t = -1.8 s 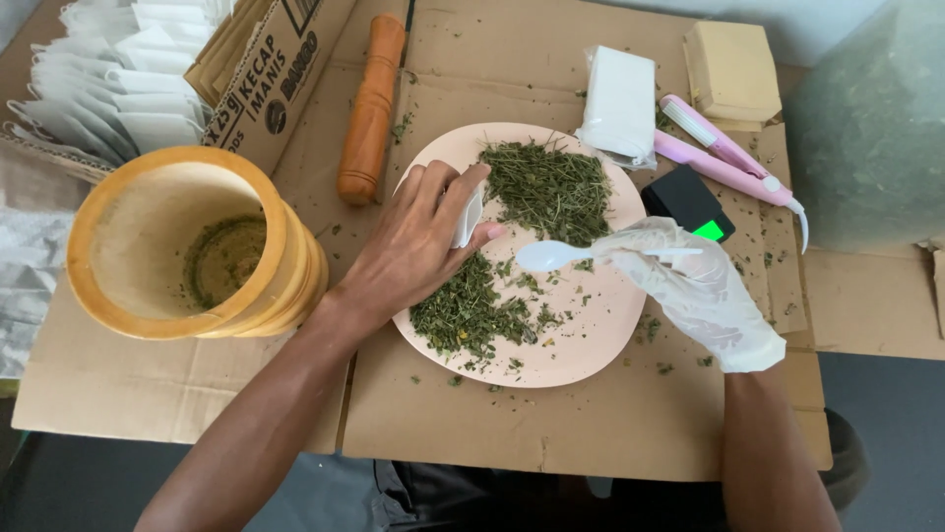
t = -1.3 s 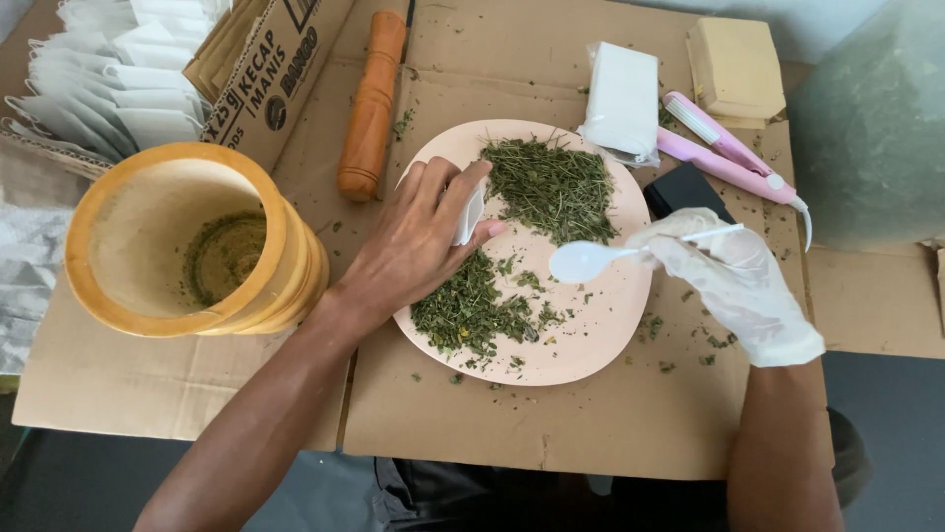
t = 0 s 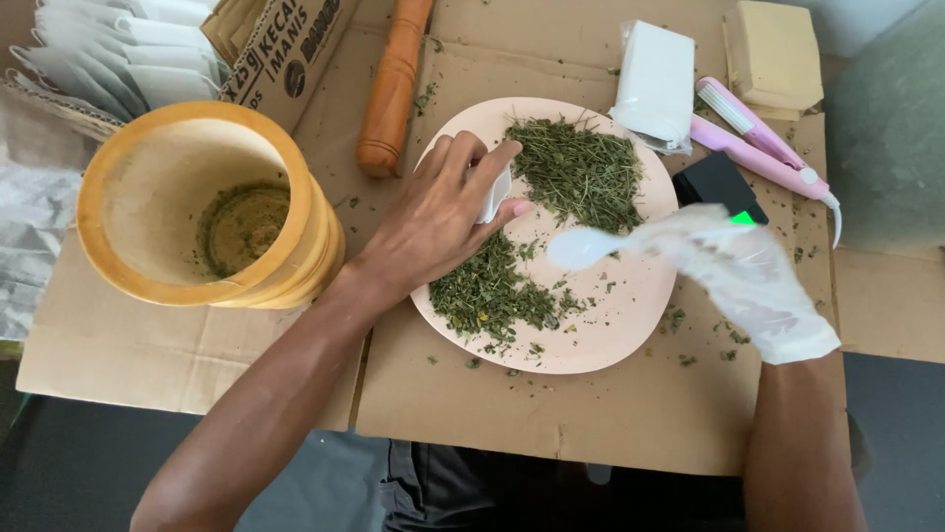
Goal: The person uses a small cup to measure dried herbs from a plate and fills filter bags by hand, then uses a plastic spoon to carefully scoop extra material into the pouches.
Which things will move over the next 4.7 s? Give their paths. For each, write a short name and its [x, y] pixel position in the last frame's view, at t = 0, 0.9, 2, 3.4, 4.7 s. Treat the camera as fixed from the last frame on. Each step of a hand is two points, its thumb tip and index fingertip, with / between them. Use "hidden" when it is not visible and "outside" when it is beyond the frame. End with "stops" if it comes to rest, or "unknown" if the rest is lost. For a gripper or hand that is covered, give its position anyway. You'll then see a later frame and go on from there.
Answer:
white plastic spoon: [613, 242] [565, 262] [603, 219] [611, 211] [598, 193]
white filter bag: [495, 194] [497, 205] [482, 208] stops
left hand: [524, 203]/[516, 149] [531, 223]/[509, 174] [512, 217]/[499, 176] [493, 226]/[491, 188] [494, 218]/[493, 185]
right hand: [653, 252]/[630, 250] [572, 236]/[564, 244] [644, 216]/[619, 209] [666, 190]/[644, 207] [648, 189]/[643, 167]

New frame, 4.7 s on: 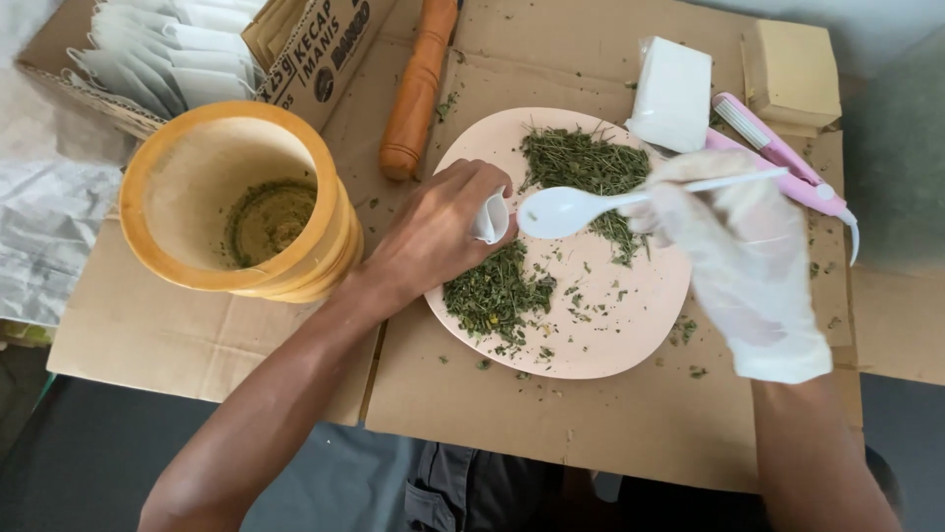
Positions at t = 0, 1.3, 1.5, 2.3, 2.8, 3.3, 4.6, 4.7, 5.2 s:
white plastic spoon: [610, 202] [606, 263] [609, 259] [605, 257] [620, 244] [614, 247] [604, 263] [598, 269] [634, 232]
right hand: [660, 201]/[655, 178] [648, 255]/[639, 237] [642, 249]/[632, 238] [639, 246]/[630, 237] [664, 246]/[654, 225] [652, 246]/[641, 231] [633, 253]/[630, 240] [619, 265]/[616, 247] [676, 234]/[674, 220]

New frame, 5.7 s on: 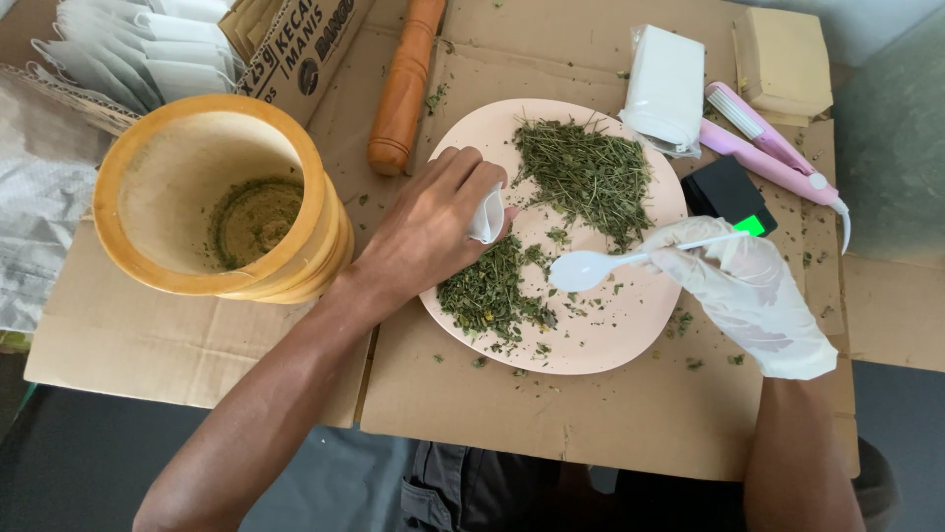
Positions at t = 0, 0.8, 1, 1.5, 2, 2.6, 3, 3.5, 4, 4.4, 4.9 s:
white plastic spoon: [620, 260] [620, 245] [639, 241] [592, 274] [594, 254] [605, 188] [529, 182] [535, 189] [579, 246] [567, 250] [566, 281]
white filter bag: [489, 216] [488, 218] [486, 216] [489, 208] [491, 210] [491, 213] [483, 211] [487, 211] [475, 199] [478, 200] [485, 204]
left hand: [507, 205]/[498, 192] [510, 207]/[499, 191] [507, 205]/[499, 188] [510, 206]/[504, 180] [521, 211]/[505, 179] [507, 217]/[502, 185] [501, 229]/[494, 191] [525, 216]/[498, 185] [496, 193]/[481, 174] [497, 194]/[486, 175] [504, 197]/[493, 179]
right hand: [661, 258]/[652, 250] [657, 249]/[640, 243] [682, 241]/[670, 225] [611, 242]/[603, 247] [621, 224]/[605, 252] [643, 164]/[630, 168] [543, 169]/[538, 170] [546, 193]/[559, 173] [613, 246]/[603, 236] [597, 245]/[584, 239] [588, 245]/[581, 248]

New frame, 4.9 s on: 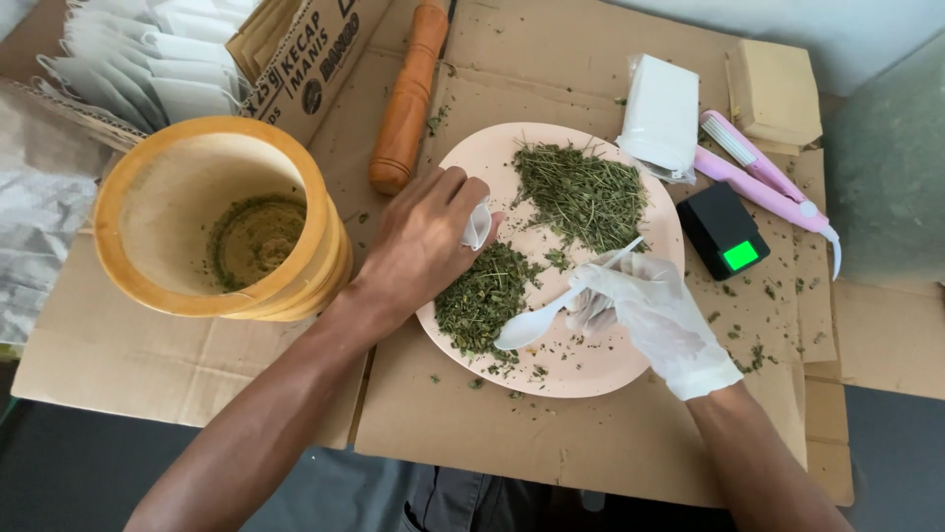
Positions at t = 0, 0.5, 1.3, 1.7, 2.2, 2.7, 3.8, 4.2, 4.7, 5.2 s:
white plastic spoon: [557, 304] [567, 284] [576, 280] [578, 282] [577, 282] [576, 284] [575, 229] [538, 223] [521, 203] [538, 208]
white filter bag: [477, 226] [477, 224] [498, 268] [494, 246] [503, 281] [495, 252] [489, 242] [492, 244] [488, 230] [494, 213]
left hand: [496, 219]/[486, 202] [489, 224]/[484, 202] [518, 275]/[527, 263] [521, 247]/[526, 224] [514, 285]/[525, 280] [522, 253]/[535, 238] [512, 266]/[508, 213] [519, 259]/[509, 220] [530, 255]/[509, 181] [507, 243]/[511, 172]
right hand: [579, 269]/[572, 272] [590, 259]/[579, 259] [610, 261]/[603, 256] [614, 263]/[605, 258] [609, 264]/[603, 260] [608, 264]/[597, 260] [624, 216]/[610, 208] [556, 210]/[549, 205] [528, 192]/[517, 219] [552, 208]/[535, 199]

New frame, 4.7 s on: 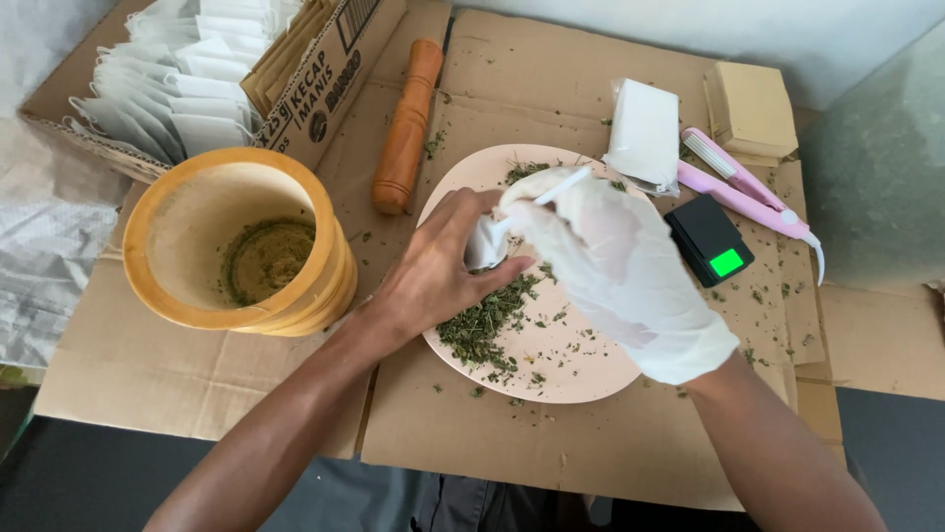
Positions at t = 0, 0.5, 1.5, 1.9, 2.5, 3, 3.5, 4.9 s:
white plastic spoon: [514, 217] [529, 220] [588, 272] [590, 284] [585, 277] [569, 294] [571, 305] [585, 280]
white filter bag: [486, 244] [491, 228] [488, 212] [490, 215] [491, 216] [492, 216] [495, 217] [505, 231]
left hand: [526, 266]/[504, 198] [504, 256]/[505, 190] [488, 242]/[478, 186] [487, 245]/[480, 188] [488, 249]/[483, 190] [488, 246]/[483, 188] [492, 250]/[487, 190] [528, 272]/[507, 200]
right hand: [519, 206]/[511, 231] [541, 220]/[526, 212] [619, 278]/[616, 264] [623, 275]/[615, 269] [612, 260]/[615, 266] [602, 296]/[588, 289] [599, 311]/[589, 303] [615, 276]/[612, 271]

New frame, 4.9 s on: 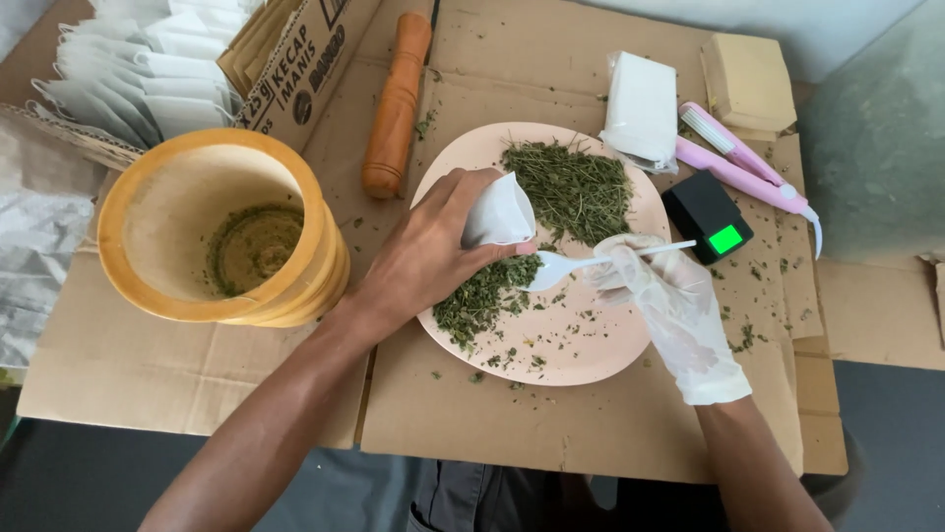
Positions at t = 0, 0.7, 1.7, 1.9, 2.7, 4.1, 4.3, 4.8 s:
white plastic spoon: [582, 263] [616, 221] [585, 307] [584, 317] stops
white filter bag: [499, 214] [507, 237] [495, 216] [511, 215] [608, 214] [604, 234] [602, 238] [603, 231]
left hand: [524, 257]/[500, 182] [531, 279]/[521, 206] [518, 247]/[498, 186] [536, 253]/[516, 188] [569, 210]/[586, 207] [575, 236]/[575, 238] [573, 239]/[572, 242] [574, 229]/[576, 234]
right hand: [612, 258]/[609, 253] [666, 210]/[648, 197] [629, 303]/[629, 285] [674, 291]/[691, 265] [574, 251]/[584, 239] [587, 237]/[583, 220] [596, 243]/[601, 226] [576, 254]/[580, 235]

